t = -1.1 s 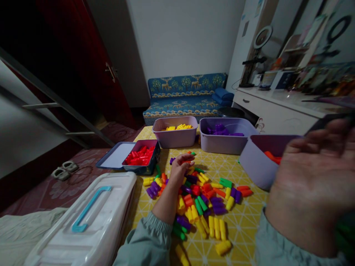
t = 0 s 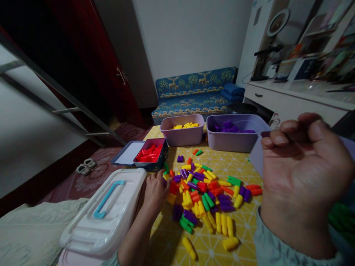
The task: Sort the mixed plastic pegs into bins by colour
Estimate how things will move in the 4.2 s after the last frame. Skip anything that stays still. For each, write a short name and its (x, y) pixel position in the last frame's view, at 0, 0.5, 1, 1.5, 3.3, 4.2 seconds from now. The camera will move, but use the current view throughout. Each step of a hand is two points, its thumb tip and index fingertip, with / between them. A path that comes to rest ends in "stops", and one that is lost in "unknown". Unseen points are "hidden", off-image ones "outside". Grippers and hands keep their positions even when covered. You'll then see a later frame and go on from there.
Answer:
pile of mixed plastic pegs: (201, 196) (203, 195) (206, 194) (206, 195) (193, 185) (193, 183)
left hand: (169, 178)/(165, 172) (197, 176)/(196, 168) (206, 161)/(205, 154) (194, 210)/(193, 175) (206, 176)/(202, 164) (207, 176)/(202, 163)
right hand: (314, 127)/(307, 121) (316, 127)/(307, 121) (328, 125)/(319, 122) (302, 126)/(296, 123) (200, 143)/(201, 138) (201, 144)/(203, 140)

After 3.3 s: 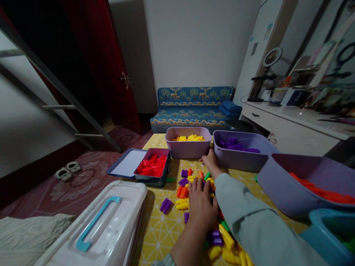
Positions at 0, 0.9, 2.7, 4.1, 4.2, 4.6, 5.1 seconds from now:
pile of mixed plastic pegs: (202, 207) (202, 205) (202, 205) (217, 218) (217, 217) stops
left hand: (216, 197)/(210, 182) (216, 197)/(210, 181) (215, 198)/(211, 181) (205, 185)/(204, 181) (206, 185)/(205, 183) (208, 185)/(205, 178) (208, 186)/(206, 178)
right hand: (205, 157)/(206, 152) (206, 159)/(207, 155) (205, 153)/(201, 147) (227, 198)/(221, 188) (245, 205)/(242, 192) (237, 198)/(234, 189) (221, 178)/(220, 172)

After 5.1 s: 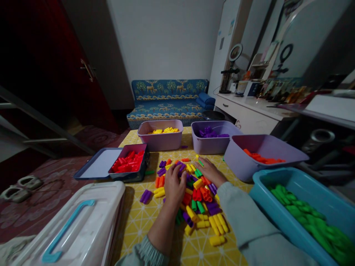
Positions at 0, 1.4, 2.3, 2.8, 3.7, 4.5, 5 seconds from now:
purple plastic peg: hidden hidden (183, 171) (183, 168) (204, 135) hidden hidden
right hand: (195, 163)/(195, 158) (185, 154)/(182, 153) (183, 176)/(181, 170) (185, 170)/(184, 165) (202, 141)/(204, 130) (193, 138)/(192, 139) (190, 140)/(187, 139)

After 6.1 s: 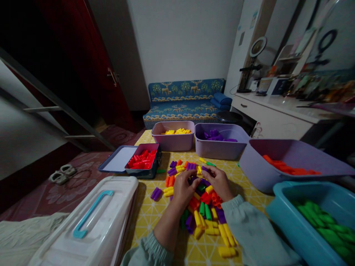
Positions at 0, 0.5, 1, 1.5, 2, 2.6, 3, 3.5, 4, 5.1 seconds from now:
purple plastic peg: (206, 171) (201, 175) (196, 168) (195, 173) hidden hidden hidden hidden hidden hidden
yellow plastic peg: hidden hidden hidden hidden hidden (201, 172) (200, 166) (196, 166) (191, 165) hidden
left hand: (199, 179)/(197, 172) (197, 181)/(198, 172) (196, 171)/(195, 163) (196, 178)/(196, 172) (202, 145)/(203, 133) (197, 177)/(202, 167) (201, 172)/(200, 162) (197, 168)/(195, 162) (195, 166)/(192, 164) (180, 137)/(178, 137)
right hand: (202, 170)/(201, 169) (199, 177)/(197, 172) (201, 170)/(198, 164) (199, 176)/(198, 174) (214, 146)/(217, 140) (206, 177)/(196, 165) (201, 172)/(201, 158) (200, 170)/(198, 164) (201, 168)/(201, 168) (200, 171)/(197, 170)

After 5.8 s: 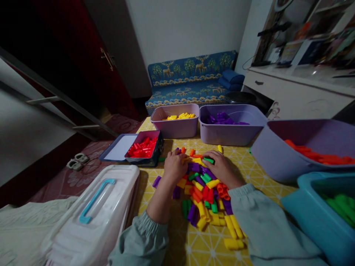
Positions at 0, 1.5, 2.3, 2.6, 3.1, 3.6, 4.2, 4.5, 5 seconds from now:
purple plastic peg: hidden (200, 159) (230, 107) hidden hidden hidden hidden hidden hidden
left hand: (186, 161)/(188, 158) (197, 160)/(197, 160) (196, 160)/(196, 160) (195, 160)/(196, 160) (195, 160)/(196, 160) (187, 154)/(189, 153) (190, 173)/(189, 158) (184, 171)/(188, 166) (184, 179)/(187, 170)
right hand: (204, 160)/(202, 158) (202, 159)/(201, 157) (228, 111)/(226, 102) (218, 128)/(219, 125) (206, 178)/(207, 170) (197, 169)/(196, 162) (196, 172)/(197, 163) (196, 170)/(197, 163) (210, 202)/(205, 188)

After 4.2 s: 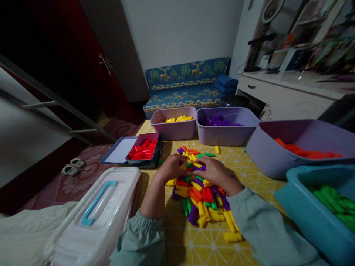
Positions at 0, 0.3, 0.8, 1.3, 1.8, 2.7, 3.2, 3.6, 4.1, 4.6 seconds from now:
red plastic peg: (207, 194) (207, 194) (207, 193) (197, 171) (197, 156) (148, 142) hidden hidden hidden hidden
orange plastic peg: hidden hidden hidden hidden hidden (167, 171) (167, 171) (168, 171) (192, 155) (193, 153)
left hand: (189, 173)/(188, 159) (184, 171)/(187, 166) (184, 178)/(187, 170) (183, 172)/(186, 162) (190, 161)/(193, 157) (151, 143)/(147, 141) (161, 142)/(161, 138) (167, 173)/(170, 168) (195, 155)/(188, 153) (195, 152)/(189, 153)
right hand: (195, 171)/(196, 163) (196, 170)/(196, 163) (209, 199)/(204, 187) (196, 175)/(194, 168) (195, 160)/(195, 156) (200, 155)/(199, 151) (199, 155)/(198, 153) (199, 155)/(197, 155) (196, 156)/(194, 154) (195, 158)/(195, 159)

